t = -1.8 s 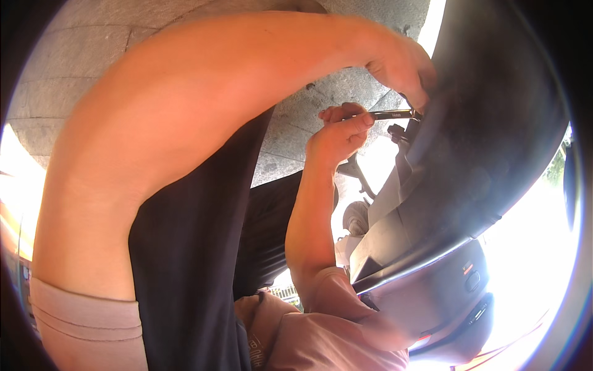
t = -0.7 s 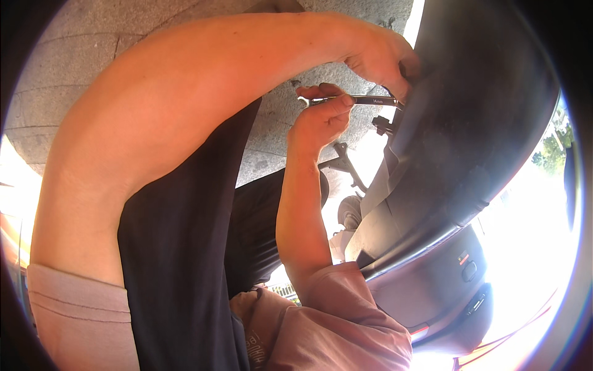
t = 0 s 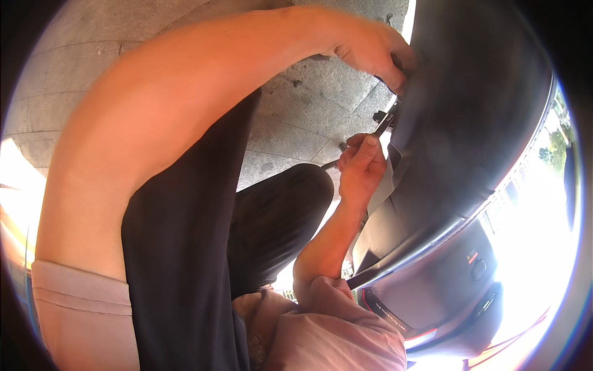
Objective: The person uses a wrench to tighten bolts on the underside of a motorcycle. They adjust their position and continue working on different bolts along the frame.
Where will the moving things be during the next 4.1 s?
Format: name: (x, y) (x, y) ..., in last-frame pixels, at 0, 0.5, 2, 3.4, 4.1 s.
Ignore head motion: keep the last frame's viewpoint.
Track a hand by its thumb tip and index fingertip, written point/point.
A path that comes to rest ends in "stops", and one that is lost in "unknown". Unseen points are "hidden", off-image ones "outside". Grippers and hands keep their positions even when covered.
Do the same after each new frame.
chrome combination wrench: (378, 133) (375, 138) (360, 106) (364, 120) (378, 137)
black side kickstand: (379, 79) (360, 61) (386, 82) (367, 70) (365, 66)
right hand: (372, 134)/(351, 143) (373, 142)/(351, 139) (352, 99)/(326, 101) (363, 124)/(334, 121) (377, 141)/(352, 141)

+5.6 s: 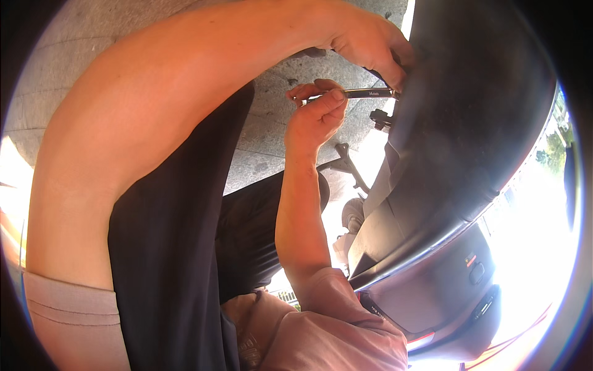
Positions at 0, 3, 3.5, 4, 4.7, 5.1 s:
chrome combination wrench: (350, 94) hidden hidden (520, 289) (333, 104) (344, 76)
black side kickstand: (369, 71) (338, 49) (338, 49) (338, 49) (367, 57) (353, 53)
right hand: (340, 89)/(315, 87) (453, 253)/(499, 263) (463, 256)/(501, 259) (503, 275)/(500, 266) (314, 125)/(308, 118) (329, 76)/(321, 67)

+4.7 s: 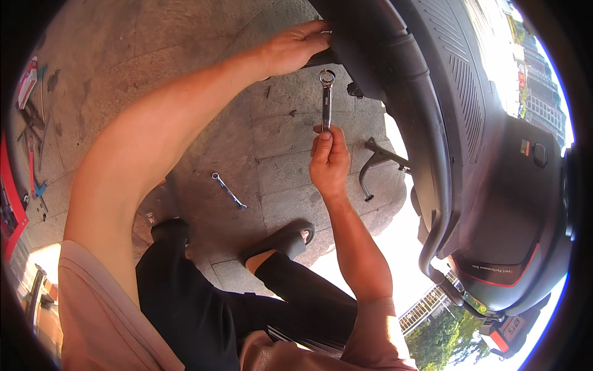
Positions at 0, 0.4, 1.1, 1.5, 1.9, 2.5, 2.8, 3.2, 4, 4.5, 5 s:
chrome combination wrench: (326, 109) (318, 84) (307, 91) (313, 93) (308, 91) (298, 81) (298, 84) (309, 90) (339, 107) (317, 96) (335, 105)
black side kickstand: (320, 59) (308, 64) (294, 92) (305, 65) (294, 66) (289, 67) (291, 67) (295, 67) (310, 95) (290, 78) (282, 74)
left hand: (332, 41)/(338, 30) (324, 45)/(332, 31) (325, 60)/(330, 44) (335, 50)/(341, 39) (338, 50)/(340, 43) (332, 55)/(334, 52) (333, 55)/(333, 54) (332, 57)/(333, 51) (324, 55)/(327, 49) (330, 59)/(324, 64) (331, 53)/(313, 66)
right hand: (323, 134)/(317, 132) (307, 92)/(298, 90) (302, 95)/(290, 94) (303, 96)/(291, 97) (299, 95)/(289, 96) (286, 84)/(275, 86) (286, 88)/(276, 90) (304, 96)/(294, 102) (341, 112)/(338, 113) (314, 102)/(306, 110) (333, 114)/(332, 120)

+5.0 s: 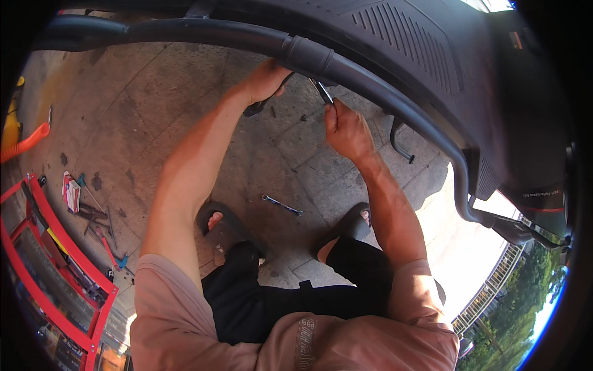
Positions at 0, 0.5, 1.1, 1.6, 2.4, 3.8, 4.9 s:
chrome combination wrench: (326, 97) (325, 98) (298, 95) (293, 94) (330, 94) (291, 90) (337, 96)
black side kickstand: (271, 95) (274, 88) (272, 87) (262, 102) (258, 106) stops
left hand: (295, 58)/(290, 75) (299, 58)/(294, 76) (295, 56)/(297, 70) (300, 65)/(295, 72) (303, 61)/(293, 72) (302, 65)/(294, 62) (305, 67)/(297, 72)
right hand: (328, 107)/(331, 111) (327, 106)/(330, 113) (291, 104)/(285, 115) (287, 99)/(280, 110) (331, 105)/(335, 111) (282, 98)/(275, 110) (336, 100)/(345, 106)

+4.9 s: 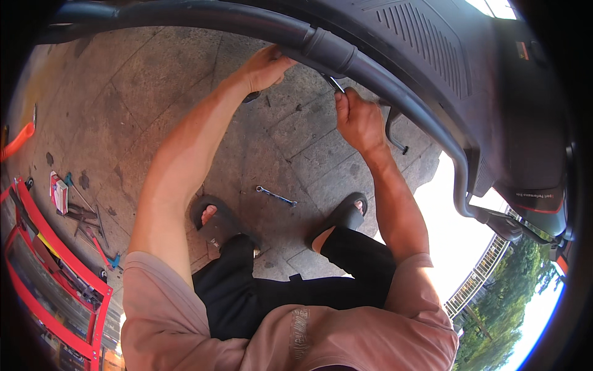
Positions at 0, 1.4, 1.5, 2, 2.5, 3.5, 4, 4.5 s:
chrome combination wrench: (337, 87) (302, 84) (305, 84) (344, 83) (298, 87) (294, 84) (342, 84) (292, 85)
right hand: (337, 92)/(345, 97) (299, 95)/(297, 104) (302, 94)/(301, 103) (341, 88)/(348, 82) (294, 94)/(288, 108) (286, 88)/(282, 96) (339, 86)/(347, 88) (287, 90)/(281, 102)

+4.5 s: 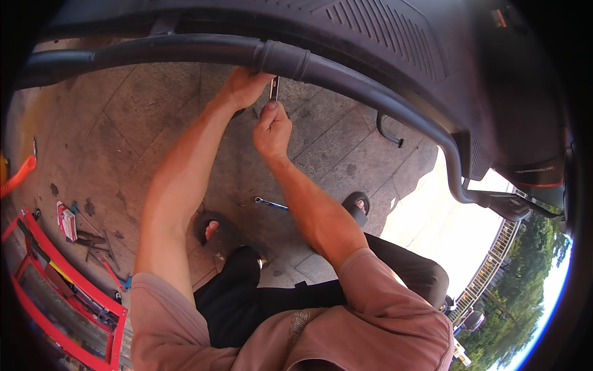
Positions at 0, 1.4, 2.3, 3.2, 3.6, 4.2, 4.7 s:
left hand: (278, 69)/(274, 63) (277, 74)/(273, 64) (279, 75)/(272, 67) (276, 69)/(270, 62) (274, 73)/(273, 64) (268, 73)/(262, 77) (273, 64)/(267, 71)
right hand: (270, 100)/(267, 113) (276, 101)/(273, 116) (316, 98)/(320, 101) (321, 91)/(327, 82) (320, 93)/(321, 88) (268, 97)/(263, 111) (322, 87)/(328, 80)

